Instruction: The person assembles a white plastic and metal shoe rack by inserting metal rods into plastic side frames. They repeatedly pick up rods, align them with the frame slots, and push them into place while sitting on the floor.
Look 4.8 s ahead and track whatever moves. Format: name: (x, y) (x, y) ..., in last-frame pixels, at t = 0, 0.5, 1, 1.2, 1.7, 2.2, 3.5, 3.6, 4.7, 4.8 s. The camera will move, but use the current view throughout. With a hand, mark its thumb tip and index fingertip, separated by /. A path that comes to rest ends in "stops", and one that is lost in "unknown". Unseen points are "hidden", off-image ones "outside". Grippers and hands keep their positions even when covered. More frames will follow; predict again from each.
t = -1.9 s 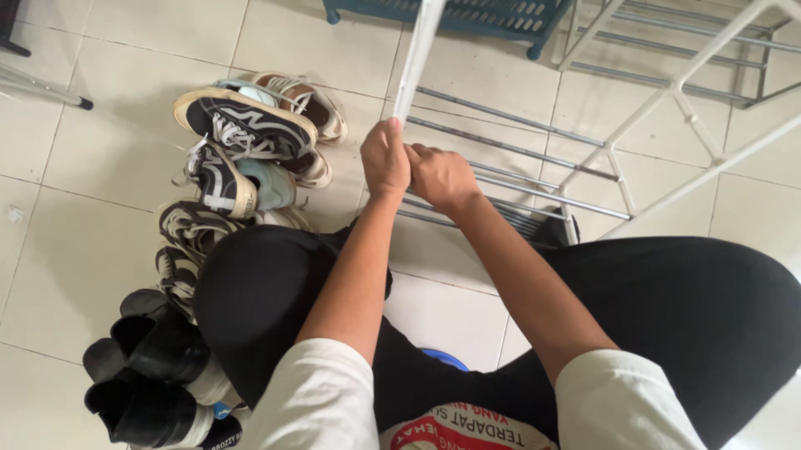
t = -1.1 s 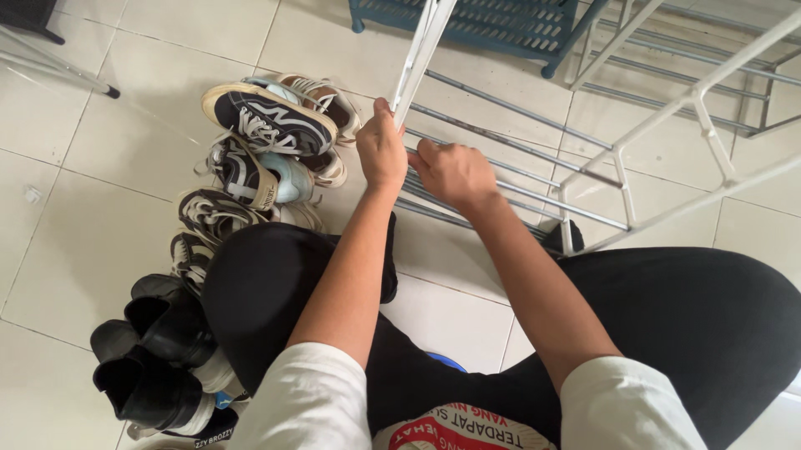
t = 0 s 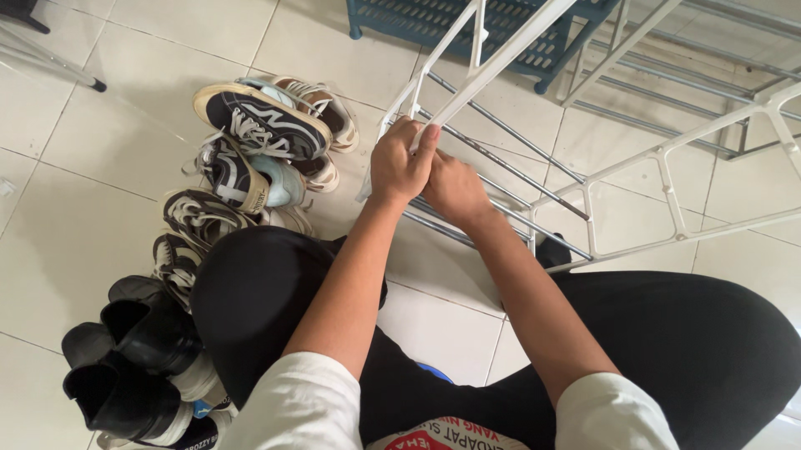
white plastic and metal shoe rack: (519, 169) (526, 172) (526, 171) (526, 166) (534, 178) (536, 174) (522, 171) (521, 169) (462, 126) (461, 127)
gray metal rod: (503, 209) (507, 214) (508, 211) (511, 210) (517, 218) (513, 217) (510, 215) (510, 214) (457, 170) (456, 172)
left hand: (434, 127)/(421, 145) (440, 130)/(418, 154) (448, 128)/(428, 149) (453, 127)/(432, 144) (466, 135)/(434, 156) (449, 136)/(432, 152) (418, 126)/(412, 152) (417, 127)/(412, 151) (324, 117)/(349, 144) (324, 119)/(347, 148)
right hand: (420, 177)/(417, 163) (421, 182)/(423, 178) (430, 175)/(428, 163) (434, 172)/(431, 160) (444, 179)/(433, 178) (436, 177)/(433, 172) (415, 170)/(413, 167) (427, 171)/(426, 169) (563, 190)/(560, 186) (569, 188)/(573, 188)

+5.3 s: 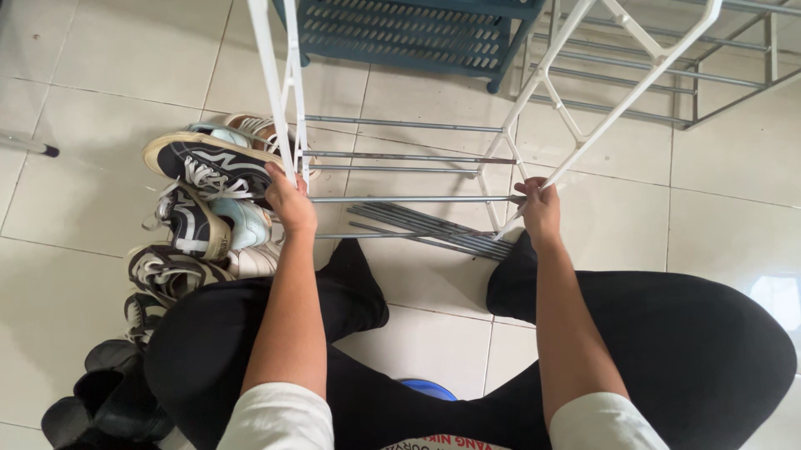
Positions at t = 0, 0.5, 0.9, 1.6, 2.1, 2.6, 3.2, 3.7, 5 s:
white plastic and metal shoe rack: (416, 153) (421, 148) (430, 152) (411, 140) stops
gray metal rod: (416, 199) (419, 197) (422, 194) (403, 186) (395, 188) (392, 200) (404, 185) (397, 201) (400, 209)
left hand: (265, 165)/(298, 189) (290, 161)/(304, 160) (359, 194)/(314, 175) (508, 202)/(503, 182) (501, 190)/(491, 197) (503, 195)/(493, 203) (510, 189)/(498, 194) (506, 191)/(493, 197) (504, 194)/(488, 194)
right hand: (532, 183)/(528, 182) (535, 185)/(532, 185) (529, 188)/(525, 188) (516, 182)/(518, 176) (514, 178)/(508, 179) (514, 183)/(509, 186) (517, 183)/(519, 179) (515, 183)/(518, 180) (511, 188)/(513, 182)

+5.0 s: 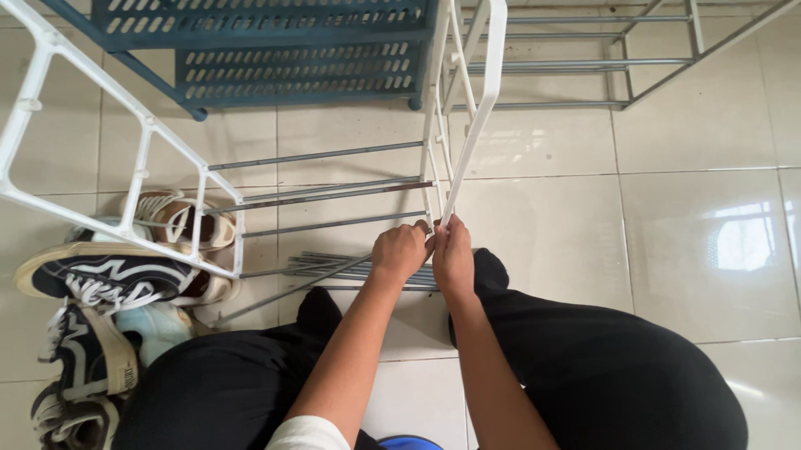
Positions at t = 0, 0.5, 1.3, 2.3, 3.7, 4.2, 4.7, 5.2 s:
white plastic and metal shoe rack: (319, 185) (319, 194) (325, 193) (325, 193) (325, 193) (337, 208) (267, 209) (419, 240)
gray metal rod: (320, 279) (317, 280) (312, 307) (452, 256) hidden hidden hidden hidden
left hand: (435, 236)/(419, 237) (421, 241)/(411, 236) (408, 278)/(399, 254) (294, 288)/(291, 286) (304, 283)/(286, 265) (238, 297)/(220, 277) (162, 285)/(58, 274) (88, 265)/(143, 245)
right hand: (439, 229)/(443, 220) (430, 233)/(459, 208) (437, 265)/(427, 257) (513, 265)/(506, 260) (389, 251)/(384, 233) (336, 227)/(341, 219) (312, 233)/(319, 226) (403, 305)/(429, 280)

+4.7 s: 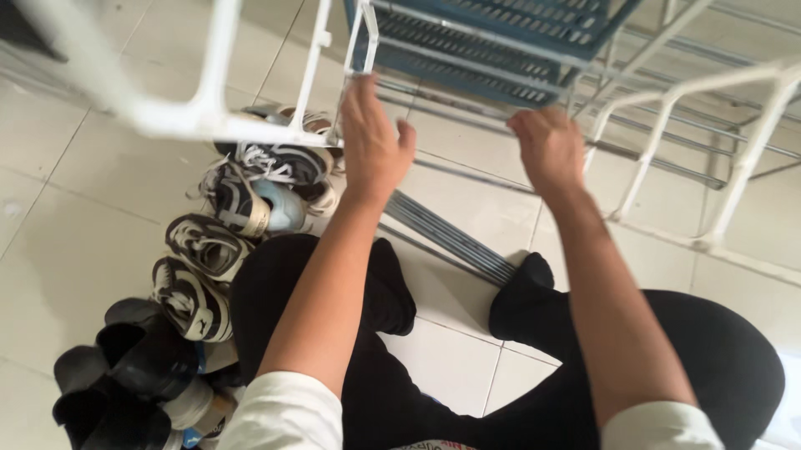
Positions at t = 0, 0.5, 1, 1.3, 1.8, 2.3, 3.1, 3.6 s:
white plastic and metal shoe rack: (469, 110) (594, 145) (630, 180) (643, 159) (632, 150) (606, 114) (589, 120) (590, 148)
left hand: (398, 126)/(367, 83) (419, 69)/(424, 84) (478, 90)/(476, 104) (481, 61)/(475, 84) (458, 65)/(465, 84) (417, 40)/(427, 65) (414, 51)/(421, 60) (428, 67)/(433, 82)
right hand: (513, 124)/(516, 123) (601, 153)/(619, 147) (498, 134)/(505, 113) (498, 101)/(511, 104) (485, 111)/(495, 114) (496, 100)/(532, 95) (495, 92)/(523, 148) (485, 119)/(528, 131)

